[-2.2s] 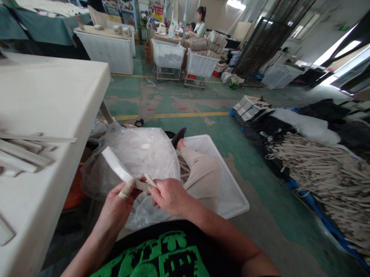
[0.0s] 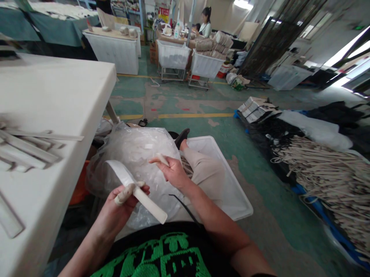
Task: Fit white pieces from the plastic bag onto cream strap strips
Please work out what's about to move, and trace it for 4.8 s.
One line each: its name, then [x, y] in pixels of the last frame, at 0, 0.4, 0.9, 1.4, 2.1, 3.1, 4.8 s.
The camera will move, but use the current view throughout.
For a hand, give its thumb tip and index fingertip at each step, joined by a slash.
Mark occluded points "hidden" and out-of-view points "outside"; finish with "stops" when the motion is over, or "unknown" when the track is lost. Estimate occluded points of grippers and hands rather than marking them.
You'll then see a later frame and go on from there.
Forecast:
cream strap strip: [149, 205] [160, 211] [156, 205] [142, 189] [164, 169] [254, 132] hidden
left hand: [133, 186]/[137, 186] [145, 195]/[151, 200] [113, 175]/[118, 167] [136, 173]/[145, 170] [148, 187]/[155, 200] [136, 192]/[138, 192] [104, 187]/[102, 188]
right hand: [155, 162]/[149, 162] [137, 185]/[130, 188] [172, 187]/[171, 196] [144, 187]/[145, 192] [154, 164]/[154, 164] [259, 120]/[257, 117] [223, 148]/[220, 149]

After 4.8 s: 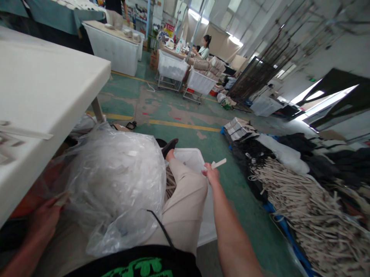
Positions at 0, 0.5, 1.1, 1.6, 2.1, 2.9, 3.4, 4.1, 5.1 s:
cream strap strip: [216, 165] [220, 179] [217, 214] [196, 190] [177, 194] [141, 178] [136, 176] [128, 199] [120, 198]
white plastic strip piece: hidden hidden hidden hidden hidden hidden [122, 197] [100, 182] [96, 184]
right hand: [208, 164]/[205, 164] [212, 172]/[211, 172] [219, 188]/[216, 186] [194, 182]/[192, 179] [180, 180]/[178, 181] [125, 183]/[128, 187] [121, 182]/[123, 185] [114, 205]/[116, 215] [124, 204]/[121, 194]

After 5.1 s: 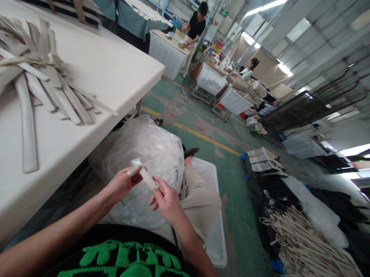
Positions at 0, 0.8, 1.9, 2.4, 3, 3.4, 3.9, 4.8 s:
left hand: [144, 168]/[144, 172] [144, 167]/[146, 168] [148, 173]/[150, 176] [151, 180]/[155, 181] [140, 165]/[144, 167] [147, 173]/[149, 175] stops
right hand: [152, 188]/[149, 178] [158, 187]/[157, 170] [158, 185]/[157, 170] [154, 185]/[153, 171] [157, 187]/[156, 174] [154, 187]/[151, 175] [155, 187]/[151, 181] [152, 186]/[152, 172]

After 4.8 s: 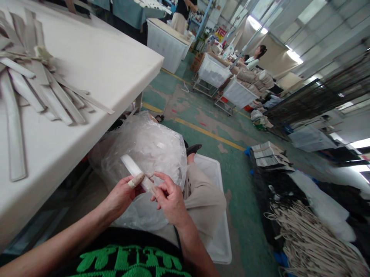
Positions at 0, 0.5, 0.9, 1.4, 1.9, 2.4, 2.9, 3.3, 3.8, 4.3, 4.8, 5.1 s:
cream strap strip: [149, 185] [152, 191] [157, 193] [162, 208] [181, 221] [172, 221] [197, 223] [158, 247] [154, 205] [158, 208] [165, 211] [167, 211]
white plastic strip piece: [131, 165] [131, 169] [135, 173] [131, 163] [133, 167] [136, 172] [138, 177] hidden hidden hidden hidden hidden
left hand: [145, 175]/[149, 180] [146, 181]/[153, 186] [157, 189]/[155, 201] [146, 170]/[148, 174] [149, 175]/[150, 179] [156, 191]/[151, 194] [135, 165]/[144, 165] [139, 158]/[148, 159] [162, 191]/[158, 203] [168, 210]/[164, 229] [166, 193]/[167, 203] [167, 197]/[168, 209]
right hand: [153, 189]/[153, 174] [156, 195]/[156, 177] [156, 195]/[154, 178] [165, 206]/[152, 214] [173, 215]/[167, 209] [163, 212]/[154, 204] [225, 222]/[218, 229] [194, 199]/[191, 205] [155, 183]/[155, 192] [163, 186]/[163, 187] [172, 178]/[169, 186] [173, 177]/[169, 184]

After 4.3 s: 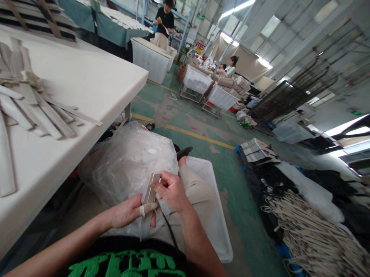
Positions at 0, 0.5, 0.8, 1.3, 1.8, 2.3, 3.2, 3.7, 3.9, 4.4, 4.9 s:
cream strap strip: [149, 204] [156, 206] [158, 207] [166, 204] [168, 198] [157, 193] [149, 191] [138, 182] [139, 181] [148, 178] [156, 181]
left hand: [158, 204]/[156, 224] [155, 190]/[158, 200] [157, 194]/[159, 206] [160, 210]/[163, 215] [161, 184]/[162, 196] [158, 190]/[151, 201] [151, 182]/[155, 176] [139, 171]/[146, 171] [142, 175]/[148, 176] [146, 183]/[147, 188] [149, 195]/[147, 196]
right hand: [151, 183]/[152, 185] [159, 175]/[158, 183] [161, 175]/[158, 183] [184, 162]/[180, 168] [177, 166]/[171, 169] [160, 174]/[160, 177] [147, 188]/[148, 190] [135, 191]/[137, 191] [137, 188]/[137, 197] [149, 181]/[150, 176] [170, 165]/[169, 171]

